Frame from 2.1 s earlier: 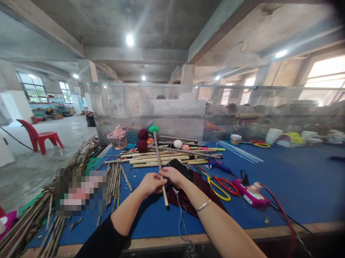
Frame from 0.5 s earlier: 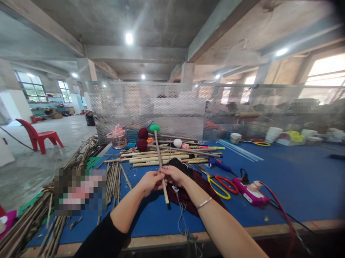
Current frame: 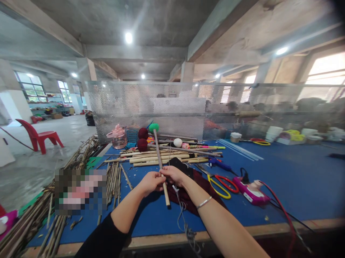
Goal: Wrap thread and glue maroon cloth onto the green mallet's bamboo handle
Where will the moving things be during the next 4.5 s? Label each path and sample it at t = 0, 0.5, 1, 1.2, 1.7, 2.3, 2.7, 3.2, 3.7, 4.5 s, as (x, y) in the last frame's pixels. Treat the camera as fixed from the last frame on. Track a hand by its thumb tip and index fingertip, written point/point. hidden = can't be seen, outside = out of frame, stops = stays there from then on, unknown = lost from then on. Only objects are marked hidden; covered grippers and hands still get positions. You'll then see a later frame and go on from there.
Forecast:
grey thread: (182, 209) (183, 208) (183, 207) (182, 207) (183, 207) (183, 206) (182, 207) (181, 205) (179, 205) (177, 203)

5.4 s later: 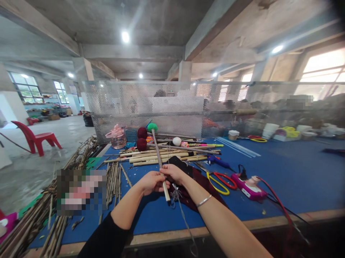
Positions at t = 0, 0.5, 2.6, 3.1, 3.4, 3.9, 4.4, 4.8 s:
bamboo mallet with green head: (160, 161) (159, 162) (150, 160) (150, 159) (150, 159) (151, 159) (150, 159) (152, 151)
grey thread: (177, 197) (177, 195) hidden (179, 220) (169, 209) (173, 212) (193, 190) (188, 193)
left hand: (169, 178)/(167, 180) (168, 179)/(167, 180) (144, 162)/(152, 173) (143, 162)/(152, 173) (143, 163)/(152, 173) (143, 161)/(153, 173) (151, 166)/(153, 171) (153, 162)/(155, 168)

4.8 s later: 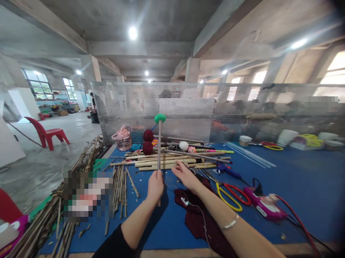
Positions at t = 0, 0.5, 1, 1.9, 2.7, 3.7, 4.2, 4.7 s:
bamboo mallet with green head: (160, 158) (160, 161) (164, 167) (168, 168) stops
grey thread: (197, 208) (188, 202) (203, 222) (202, 212) (201, 214) (202, 216) (202, 216) (203, 222)
left hand: (160, 170)/(162, 176) (157, 168)/(160, 176) (169, 177)/(167, 180) (171, 177)/(170, 185) (174, 184)/(171, 188) (175, 188)/(171, 190) (174, 186)/(171, 189) (173, 186)/(169, 187)
right hand: (172, 170)/(173, 163) (161, 176)/(165, 179) (166, 182)/(161, 179) (168, 179)/(170, 181) (166, 178)/(167, 182) stops

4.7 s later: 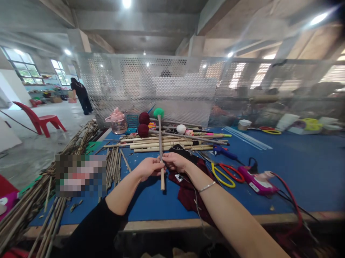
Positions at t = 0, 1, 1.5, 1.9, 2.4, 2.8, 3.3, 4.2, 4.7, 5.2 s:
left hand: (168, 164)/(163, 166) (171, 168)/(165, 171) (170, 169)/(162, 172) (170, 171)/(166, 171) (171, 171)/(167, 172) (171, 172)/(168, 172) (170, 173)/(166, 174) (172, 175)/(164, 178) (171, 173)/(160, 174) (172, 172)/(163, 175)

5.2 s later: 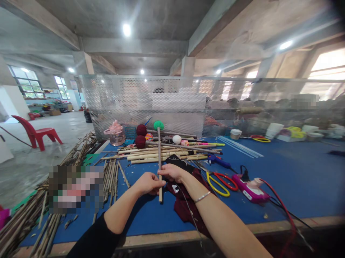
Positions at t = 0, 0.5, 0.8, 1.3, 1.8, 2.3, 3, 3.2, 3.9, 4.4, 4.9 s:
bamboo mallet with green head: (160, 160) (159, 161) (158, 162) (157, 160) (157, 159) (156, 159) (149, 157) stops
grey thread: (190, 210) (191, 210) (190, 211) (190, 213) (192, 214) (192, 213) (164, 199) (182, 217) (184, 221) (184, 222) (180, 214)
large maroon cloth: (192, 210) (192, 210) (192, 210) (192, 210) (192, 210) (192, 210) (211, 226) (216, 226) (230, 248) (224, 218) (178, 165)
left hand: (168, 182)/(159, 186) (167, 182)/(158, 185) (168, 182)/(164, 185) (167, 184)/(163, 185) (166, 183)/(164, 182) (161, 168)/(162, 175) (151, 169)/(152, 176) stops
right hand: (157, 172)/(162, 174) (156, 173)/(161, 175) (158, 173)/(160, 174) (159, 173)/(159, 175) (159, 172)/(160, 174) (158, 173)/(159, 173) (188, 168)/(188, 166) (200, 166)/(203, 170) (206, 195)/(212, 202) (196, 166)/(201, 168) (156, 141)/(158, 143)

